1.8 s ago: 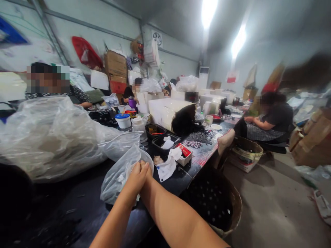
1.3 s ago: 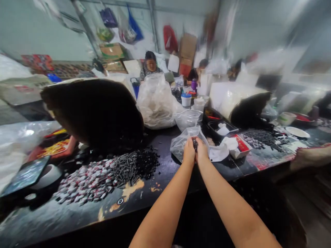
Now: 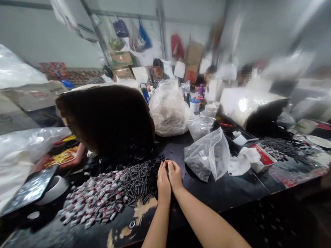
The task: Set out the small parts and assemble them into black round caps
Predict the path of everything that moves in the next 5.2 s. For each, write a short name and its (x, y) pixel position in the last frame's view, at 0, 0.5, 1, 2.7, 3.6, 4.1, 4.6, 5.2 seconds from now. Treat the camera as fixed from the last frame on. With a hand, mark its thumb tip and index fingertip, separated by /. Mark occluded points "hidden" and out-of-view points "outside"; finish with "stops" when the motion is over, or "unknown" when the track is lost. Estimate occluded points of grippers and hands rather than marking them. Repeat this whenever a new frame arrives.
small clear plastic bag of parts: (207, 157) (207, 157) (209, 159) (188, 154) (195, 120) (197, 126) stops
handful of small black parts: (167, 168) (175, 174) hidden hidden hidden hidden hidden hidden
left hand: (163, 166)/(165, 162) (173, 169)/(172, 163) (199, 144)/(199, 137) (184, 125)/(182, 125) (181, 194)/(181, 186) (183, 193)/(181, 187) stops
right hand: (169, 162)/(165, 162) (181, 160)/(175, 163) (223, 132)/(222, 130) (203, 164)/(205, 146) (196, 114)/(199, 113) (217, 157)/(220, 151) (224, 150)/(226, 148) (247, 168)/(242, 158)

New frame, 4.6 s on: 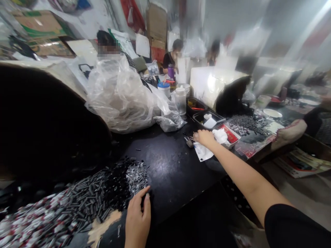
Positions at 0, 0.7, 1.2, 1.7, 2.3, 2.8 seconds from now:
crumpled white paper and tissue: (208, 147) (209, 148) (216, 147) (223, 141) (288, 155) (244, 227)
left hand: (147, 196)/(149, 189) (148, 196)/(150, 189) (149, 196)/(150, 189) (150, 197)/(151, 189) (173, 195)/(172, 187) (221, 205)/(216, 193)
right hand: (194, 137)/(197, 134) (215, 152)/(211, 142) (215, 152)/(215, 152) (222, 134)/(223, 134) (251, 141)/(250, 140) (230, 235)/(224, 210)

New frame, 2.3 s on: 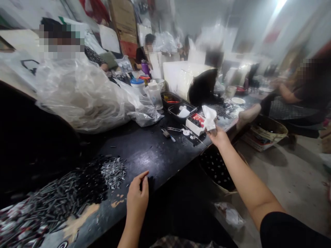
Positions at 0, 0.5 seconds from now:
crumpled white paper and tissue: (209, 118) (202, 184)
left hand: (147, 178)/(148, 173) (192, 178)/(189, 170)
right hand: (212, 123)/(212, 122) (196, 196)/(193, 181)

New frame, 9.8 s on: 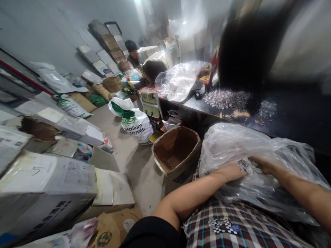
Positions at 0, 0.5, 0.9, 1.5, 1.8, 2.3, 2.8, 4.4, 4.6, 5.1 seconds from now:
handful of small white parts: (249, 167) (252, 175) (259, 172) (277, 165) (286, 167) outside outside outside stops
handful of small white parts: hidden hidden hidden hidden hidden hidden hidden (250, 160) (238, 158) (242, 166)
left hand: (251, 175)/(240, 154) (258, 163)/(256, 155) unknown

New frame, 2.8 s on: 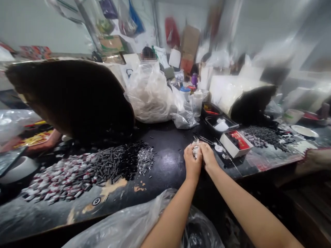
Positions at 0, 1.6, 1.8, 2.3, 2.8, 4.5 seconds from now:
handful of small white parts: (196, 150) (195, 159) (195, 159) (195, 159) (195, 159) hidden
handful of small white parts: hidden outside outside outside outside (197, 146)
left hand: (198, 150)/(196, 145) outside outside outside outside (189, 138)/(191, 134)
right hand: (200, 144)/(199, 142) outside outside unknown

